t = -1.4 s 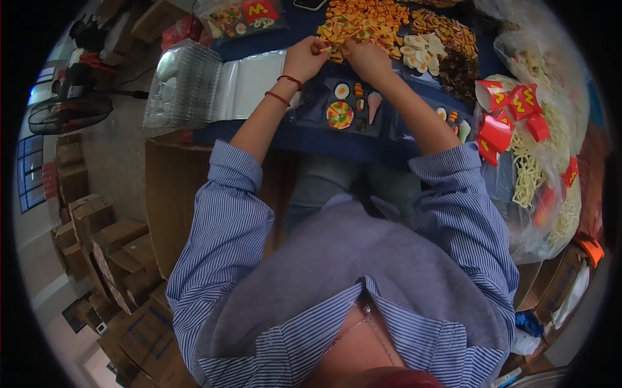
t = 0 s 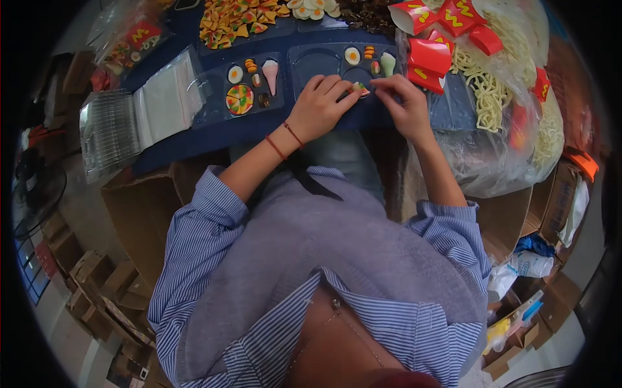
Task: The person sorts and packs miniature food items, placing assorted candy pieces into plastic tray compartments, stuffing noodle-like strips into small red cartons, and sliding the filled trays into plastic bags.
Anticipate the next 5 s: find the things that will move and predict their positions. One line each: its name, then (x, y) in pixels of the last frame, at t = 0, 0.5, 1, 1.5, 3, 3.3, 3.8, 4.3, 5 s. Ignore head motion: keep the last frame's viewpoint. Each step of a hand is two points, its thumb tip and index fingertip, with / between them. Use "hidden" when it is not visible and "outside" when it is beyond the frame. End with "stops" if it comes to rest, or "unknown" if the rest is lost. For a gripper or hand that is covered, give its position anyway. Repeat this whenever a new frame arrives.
miniature pizza slice: hidden hidden hidden (252, 19) (246, 115) (254, 109) (330, 83) (347, 76) (345, 78)
miniature pizza slice: hidden hidden hidden (254, 15) (253, 109) (257, 106) (396, 75) (356, 80) hidden
left hand: (345, 102)/(357, 92) (340, 104)/(353, 91) (243, 28)/(239, 26) (250, 24)/(247, 18) (251, 123)/(238, 113) (257, 118)/(247, 114) (322, 88)/(323, 83) (336, 94)/(345, 83) (251, 30)/(246, 23)
right hand: (380, 96)/(375, 89) (376, 101)/(365, 90) (259, 28)/(267, 21) (258, 14)/(257, 18) (256, 106)/(252, 111) (261, 105)/(258, 111) (400, 80)/(401, 75) (364, 81)/(364, 74) (281, 20)/(281, 19)

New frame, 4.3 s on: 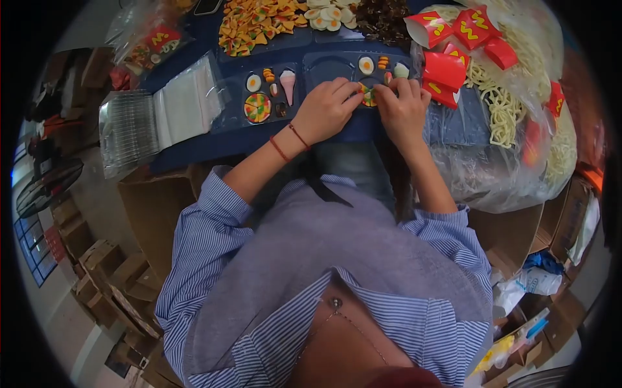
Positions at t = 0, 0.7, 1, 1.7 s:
miniature pizza slice: hidden hidden (296, 25) (371, 83)
left hand: (351, 107)/(360, 97) (269, 40)/(265, 32) (268, 35)/(261, 32) (296, 31)/(288, 29)
right hand: (378, 95)/(379, 88) (299, 31)/(298, 30) (302, 28)/(303, 23) (382, 84)/(379, 79)

